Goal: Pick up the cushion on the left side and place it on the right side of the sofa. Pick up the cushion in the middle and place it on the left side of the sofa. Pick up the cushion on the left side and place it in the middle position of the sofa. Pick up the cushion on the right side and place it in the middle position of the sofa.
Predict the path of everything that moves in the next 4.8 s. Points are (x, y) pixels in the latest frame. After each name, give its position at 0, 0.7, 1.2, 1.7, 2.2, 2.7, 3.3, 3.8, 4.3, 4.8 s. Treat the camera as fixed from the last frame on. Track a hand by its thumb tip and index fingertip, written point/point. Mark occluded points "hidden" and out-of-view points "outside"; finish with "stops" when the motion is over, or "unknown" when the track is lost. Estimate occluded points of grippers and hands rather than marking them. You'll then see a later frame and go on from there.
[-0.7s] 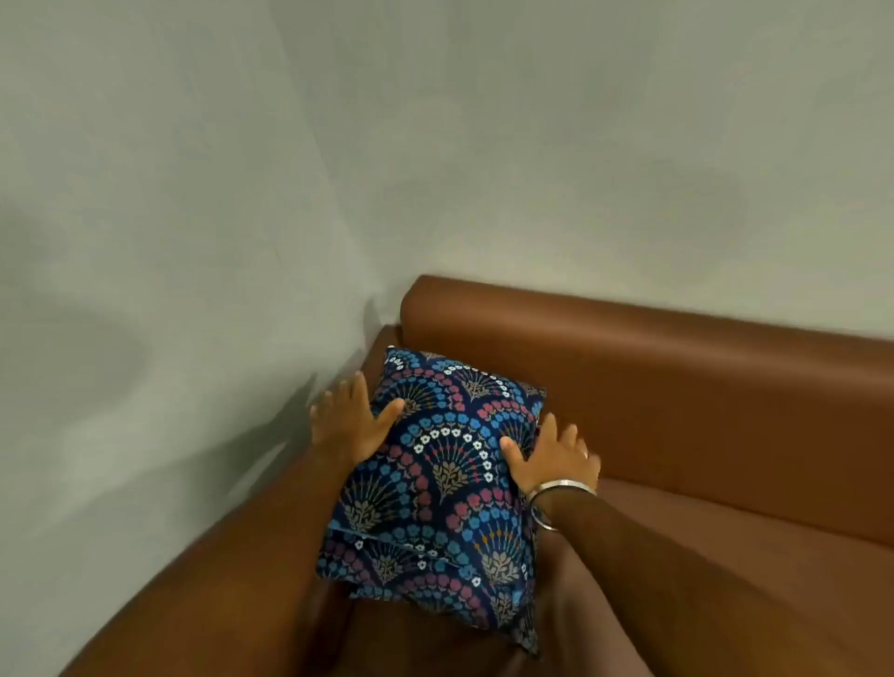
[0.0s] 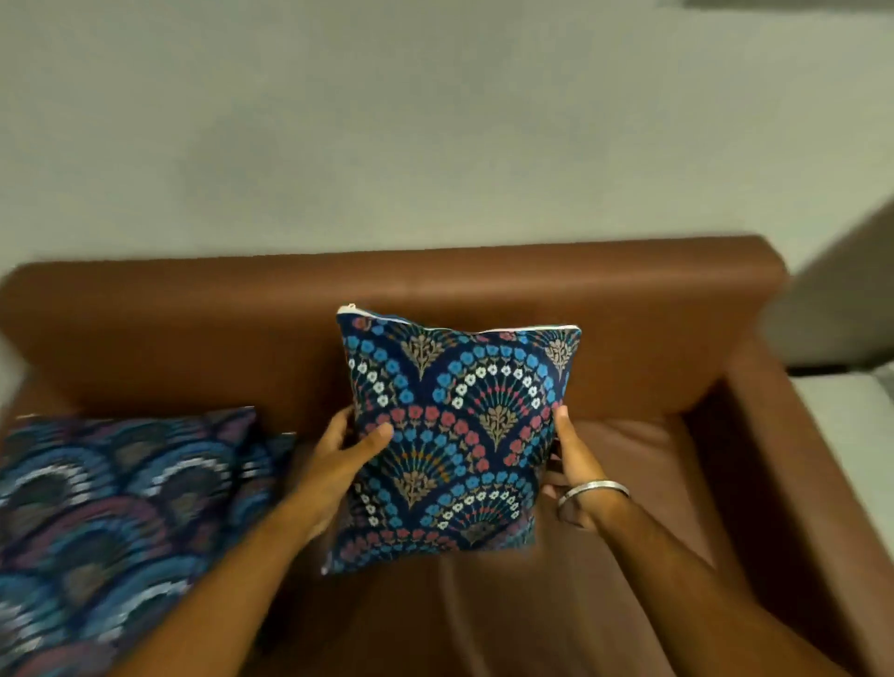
blue fan-patterned cushion: (450, 436) (669, 446) (669, 446) (669, 446) (669, 446) (669, 446) (669, 446) (669, 446) (669, 446) (630, 416)
blue fan-patterned cushion: (112, 523) (112, 523) (166, 550) (352, 452) (453, 422) (424, 423) stops
blue fan-patterned cushion: (261, 477) (261, 477) (261, 477) (261, 477) (261, 477) (184, 545) (189, 443) (176, 447) (244, 466) (244, 466)
left hand: (399, 438)/(380, 407) (548, 437)/(510, 411) outside (196, 443)/(219, 441) (328, 445)/(321, 434) (109, 461)/(92, 494) (22, 408)/(29, 410) outside (563, 494)/(562, 483) (636, 397)/(626, 395)
right hand: (559, 408)/(534, 423) (613, 479)/(620, 477) (202, 447)/(238, 477) (401, 428)/(414, 430) (498, 440)/(535, 450) (238, 451)/(242, 494) (227, 435)/(248, 427) (196, 466)/(249, 438) (694, 469)/(725, 460) (766, 398)/(754, 400)

